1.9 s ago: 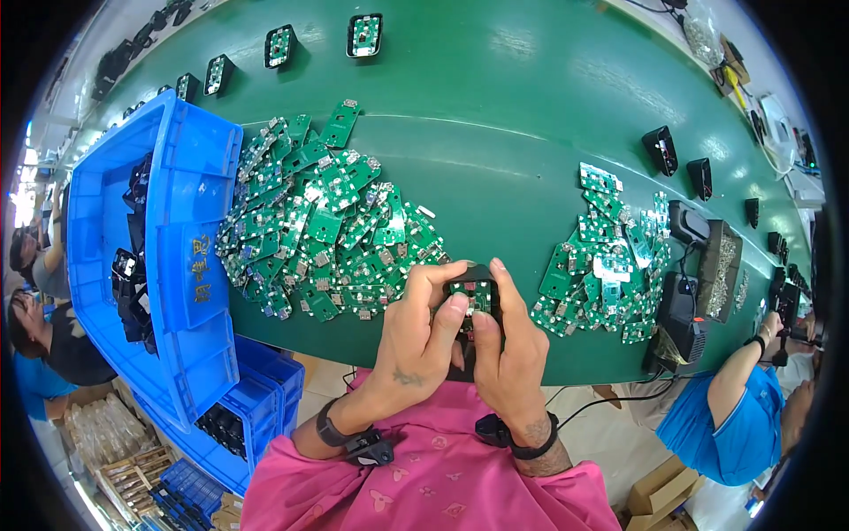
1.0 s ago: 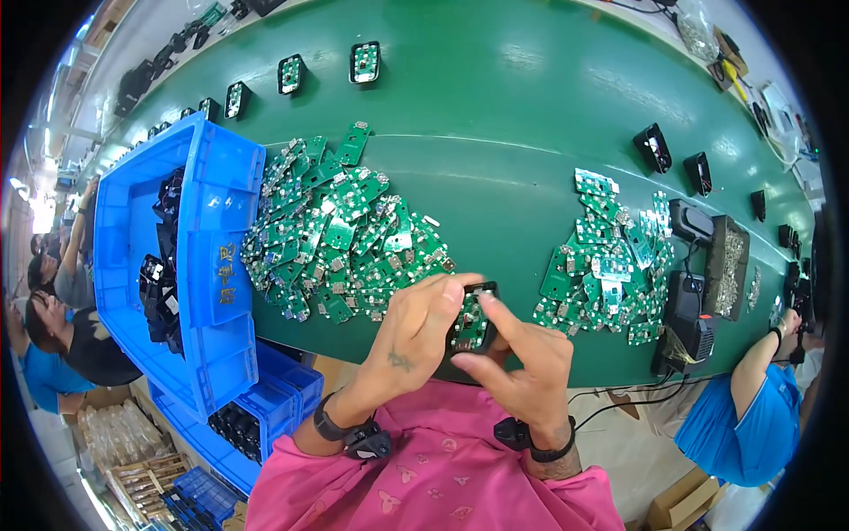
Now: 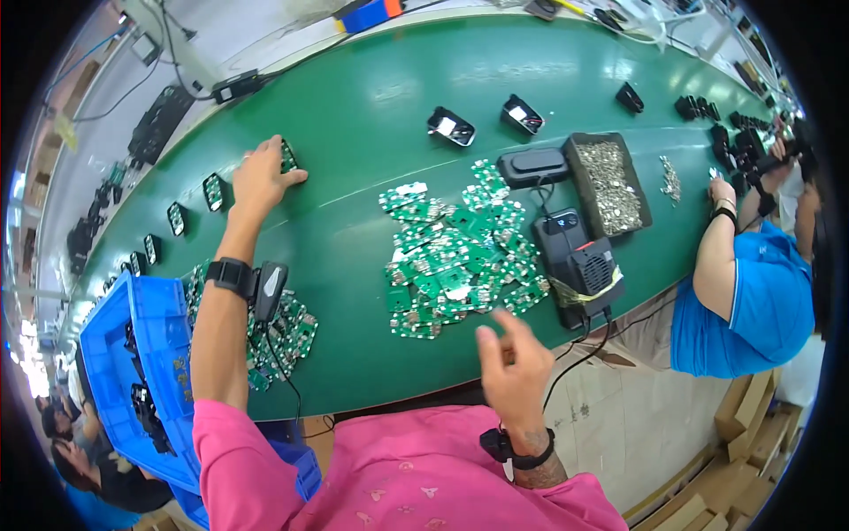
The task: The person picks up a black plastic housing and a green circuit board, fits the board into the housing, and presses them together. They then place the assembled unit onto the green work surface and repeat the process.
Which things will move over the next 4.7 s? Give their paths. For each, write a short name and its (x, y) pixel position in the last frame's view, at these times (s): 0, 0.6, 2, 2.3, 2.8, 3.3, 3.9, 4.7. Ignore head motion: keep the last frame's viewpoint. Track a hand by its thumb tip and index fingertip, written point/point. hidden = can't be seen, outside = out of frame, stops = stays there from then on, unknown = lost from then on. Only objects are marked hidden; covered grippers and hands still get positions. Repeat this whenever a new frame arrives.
black housing with fitted circuit board: (285, 158) (269, 167) stops
black plastic housing with wires: (451, 127) (440, 128) (387, 355) (379, 356) (384, 360) (394, 374) (381, 386) (363, 376)
green circuit board: (525, 297) (519, 319) (522, 323) (522, 323) (483, 379) (394, 351) (395, 371) (402, 329)
left hand: (303, 174)/(274, 135) (433, 154)/(439, 115) (383, 387)/(388, 368) (371, 374)/(376, 370) (389, 375)/(386, 369) (400, 366)/(398, 361) (408, 416)/(376, 334) (400, 396)/(379, 344)
right hand: (480, 335)/(491, 313) (510, 341)/(533, 299) (390, 394)/(384, 383) (492, 371)/(521, 331) (495, 389)/(492, 375) (425, 364)/(420, 352) (435, 395)/(415, 380) (430, 348)/(426, 332)

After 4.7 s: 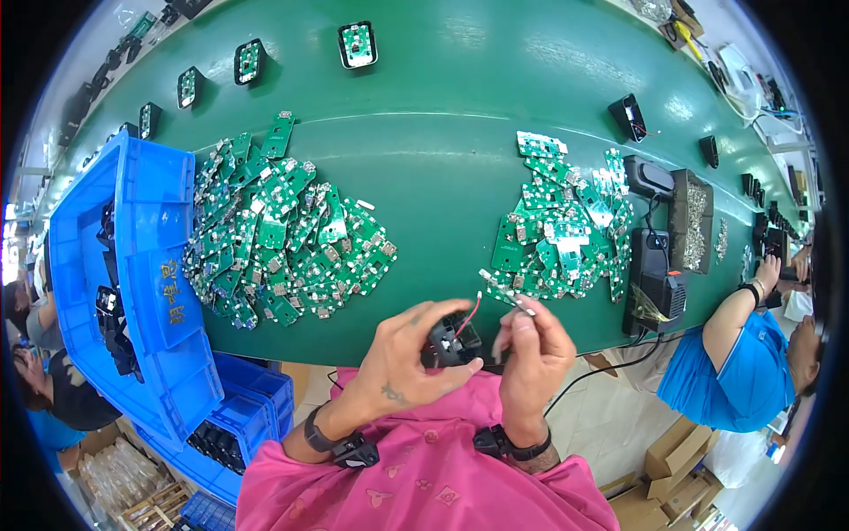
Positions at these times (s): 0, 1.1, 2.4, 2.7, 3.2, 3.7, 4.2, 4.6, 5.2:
black plastic housing with wires: (452, 340) (463, 319) (460, 326) (463, 333) (473, 344) (458, 337) (429, 345) (380, 338) (383, 327)
green circuit board: (507, 292) (454, 329) (455, 345) (458, 350) (459, 367) (452, 358) (426, 374) (388, 364) (377, 335)
left hand: (477, 367)/(468, 300) (444, 322)/(463, 286) (449, 350)/(462, 276) (453, 356)/(466, 282) (447, 360)/(477, 296) (446, 360)/(449, 288) (428, 368)/(423, 311) (394, 373)/(371, 320) (395, 368)/(386, 298)
right hand: (518, 318)/(516, 299) (483, 347)/(469, 335) (472, 362)/(475, 358) (472, 364)/(478, 364) (478, 368)/(484, 371) (473, 364)/(478, 372) (450, 372)/(454, 375) (436, 352)/(440, 355) (400, 338)/(413, 331)

